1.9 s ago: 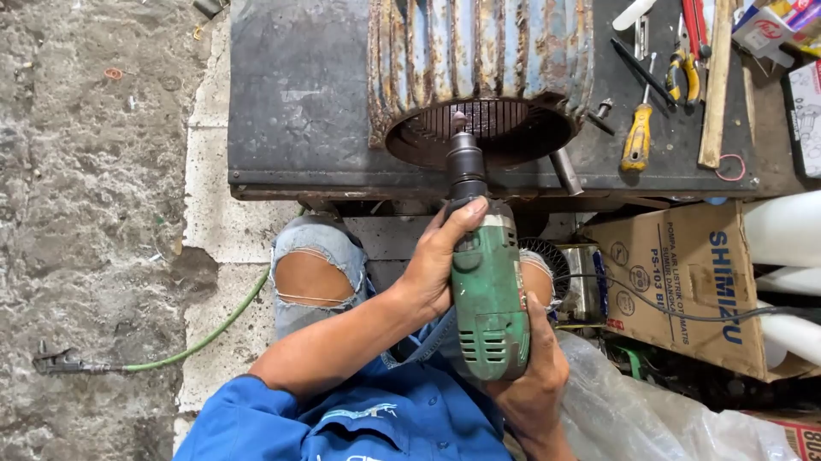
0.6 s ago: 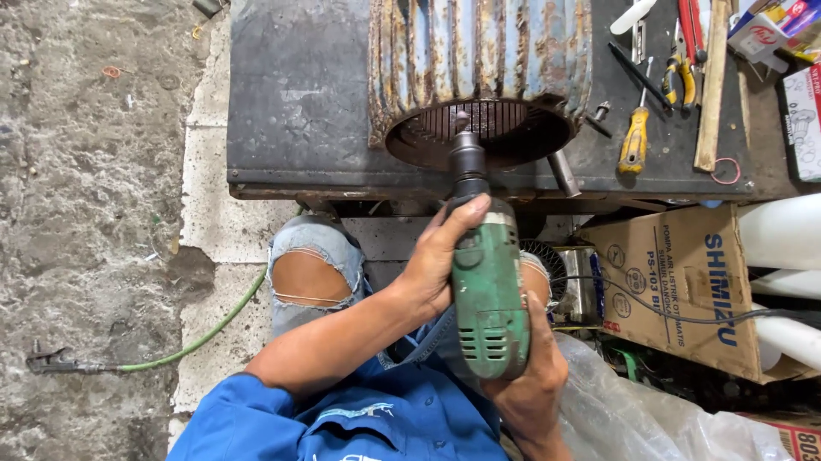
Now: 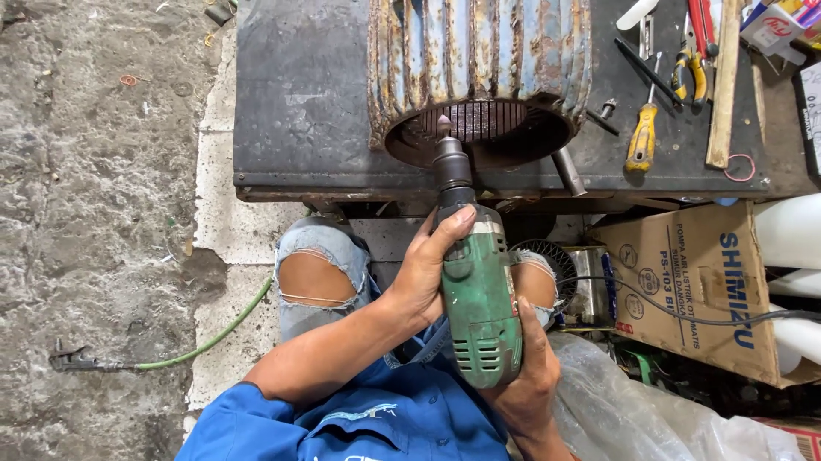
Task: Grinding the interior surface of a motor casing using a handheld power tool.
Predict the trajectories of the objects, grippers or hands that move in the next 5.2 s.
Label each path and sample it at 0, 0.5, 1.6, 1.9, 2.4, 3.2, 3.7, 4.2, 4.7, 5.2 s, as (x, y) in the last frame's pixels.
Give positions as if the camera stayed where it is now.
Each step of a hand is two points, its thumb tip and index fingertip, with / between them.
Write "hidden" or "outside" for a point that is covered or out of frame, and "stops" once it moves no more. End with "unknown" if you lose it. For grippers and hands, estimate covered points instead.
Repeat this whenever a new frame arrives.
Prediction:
green electric drill: (478, 282) (471, 285) (485, 280) (478, 263) (486, 240) (485, 239) (485, 243) (495, 248) (491, 235) (493, 230)
left hand: (467, 214)/(467, 211) (460, 218)/(461, 212) (475, 215)/(476, 211) (465, 193)/(468, 195) (468, 165)/(479, 171) (466, 166)/(482, 173) (466, 170)/(479, 179) (482, 177)/(485, 176) (477, 159)/(486, 164) (476, 157)/(487, 162)
right hand: (469, 351)/(528, 305) (473, 347)/(523, 306) (466, 361)/(537, 303) (482, 335)/(530, 283) (499, 315)/(538, 255) (493, 311)/(537, 255) (495, 314)/(538, 258) (509, 321)/(549, 265) (500, 304)/(543, 249) (507, 302)/(544, 244)

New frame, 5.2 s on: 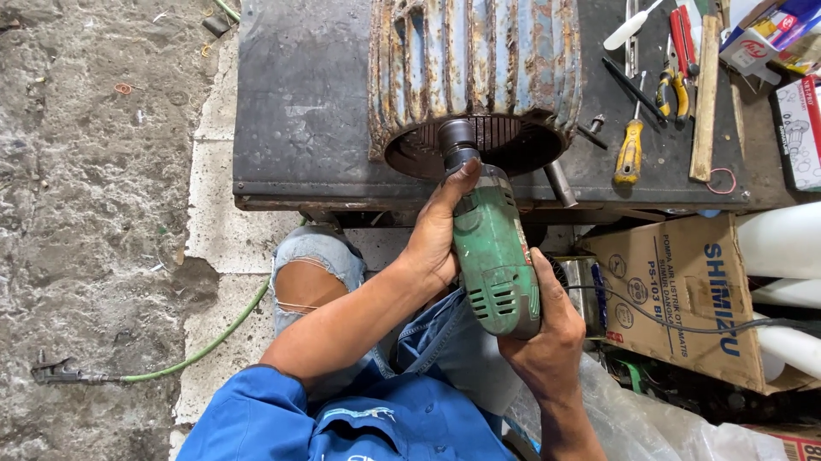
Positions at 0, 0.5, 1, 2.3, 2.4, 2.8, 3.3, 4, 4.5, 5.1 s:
green electric drill: (490, 239) (490, 238) (491, 238) (491, 239) (491, 237) (493, 236) (491, 260) (492, 233) (489, 267) (491, 242)
left hand: (474, 168)/(484, 173) (475, 166)/(483, 171) (475, 164)/(485, 172) (475, 164)/(487, 173) (475, 163)/(486, 173) (473, 161)/(488, 169) (477, 194)/(479, 194) (477, 157)/(493, 169) (478, 199)/(484, 204) (479, 165)/(501, 182)
right hand: (503, 309)/(539, 253) (499, 310)/(539, 250) (502, 307)/(540, 248) (504, 310)/(541, 249) (502, 309)/(541, 248) (510, 306)/(543, 244) (499, 331)/(541, 278) (499, 306)/(539, 244) (506, 341)/(540, 284) (503, 323)/(541, 255)

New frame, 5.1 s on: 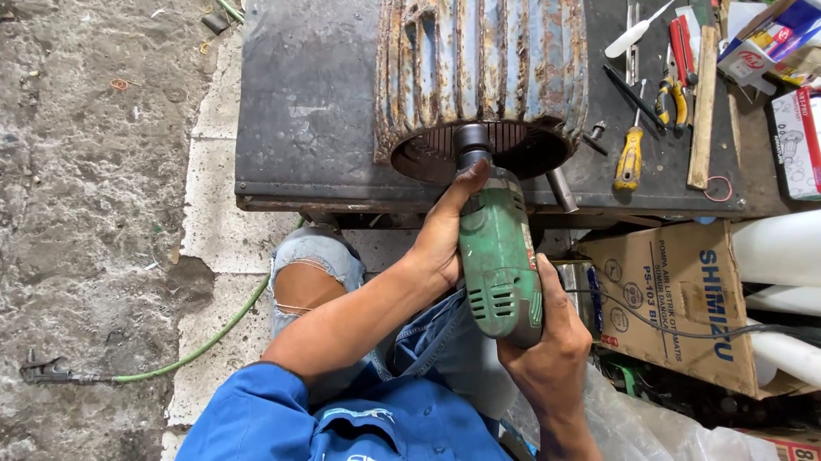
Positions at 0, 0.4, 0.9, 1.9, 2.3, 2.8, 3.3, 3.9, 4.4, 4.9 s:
green electric drill: (496, 245) (500, 248) (499, 246) (488, 262) (489, 263) (497, 278) (502, 278) (494, 259) stops
left hand: (486, 168)/(507, 185) (488, 171)/(512, 192) (489, 167)/(516, 187) (472, 193)/(488, 201) (472, 193)/(489, 201) (493, 213)/(489, 206) (485, 190)/(517, 210) (480, 175)/(503, 193) stops
right hand: (507, 325)/(546, 258) (513, 334)/(550, 261) (509, 331)/(550, 264) (504, 326)/(538, 279) (508, 326)/(538, 279) (491, 339)/(544, 299) (490, 343)/(552, 305) (492, 329)/(542, 280) stops

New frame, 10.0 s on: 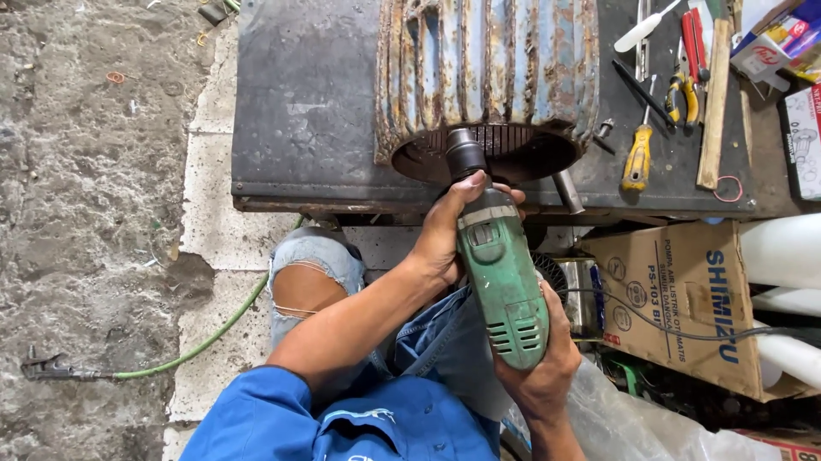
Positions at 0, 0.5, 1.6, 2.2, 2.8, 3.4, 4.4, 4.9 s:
green electric drill: (500, 262) (508, 275) (507, 346) (423, 326) (410, 319) (404, 319) (408, 337) (408, 337)
rusty ribbed motor casing: (486, 85) (486, 85) (486, 85) (486, 85) (486, 85) (486, 85) (480, 72) (500, 35)
left hand: (482, 178)/(508, 193) (495, 189)/(516, 203) (491, 284)/(525, 278) (387, 291)/(395, 272) (370, 281)/(364, 296) (362, 313)/(315, 311) (482, 107)/(468, 41) (484, 83)/(499, 34)
right hand: (495, 331)/(551, 286) (499, 340)/(555, 296) (487, 416)/(557, 338) (446, 362)/(453, 342) (436, 344)/(417, 324) (383, 354)/(401, 306) (529, 124)/(623, 94) (541, 106)/(621, 71)

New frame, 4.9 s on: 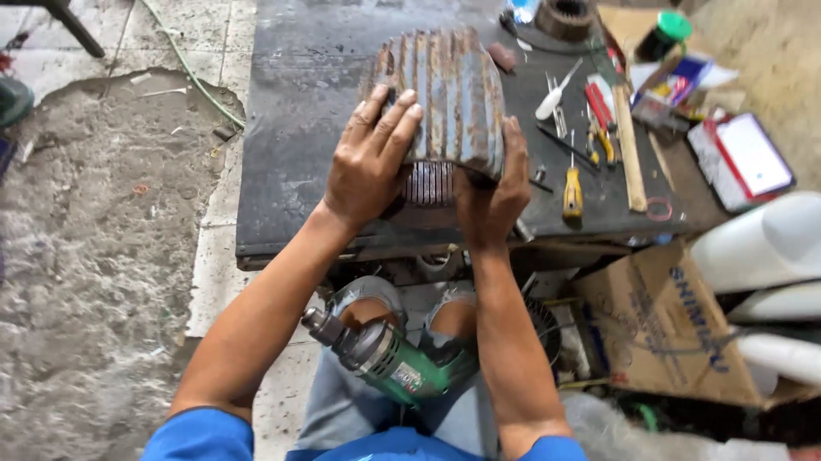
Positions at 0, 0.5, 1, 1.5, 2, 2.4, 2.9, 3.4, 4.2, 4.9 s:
rusty ribbed motor casing: (436, 115) (430, 123) (450, 127) (441, 125) (431, 129) (408, 138) (419, 133) (434, 138) (450, 128) (426, 136)
left hand: (416, 141)/(417, 109) (390, 36)/(391, 39) (404, 60)/(386, 45) (404, 162)/(420, 92) (405, 40)/(405, 49) (346, 71)/(332, 91) unknown
right hand: (460, 152)/(508, 122) (469, 160)/(513, 130) (482, 156)/(527, 119) (466, 159)/(518, 133) (464, 171)/(515, 148) (456, 143)/(475, 112) (433, 175)/(468, 177) (455, 189)/(548, 157) (477, 167)/(526, 127) (468, 137)/(492, 97)

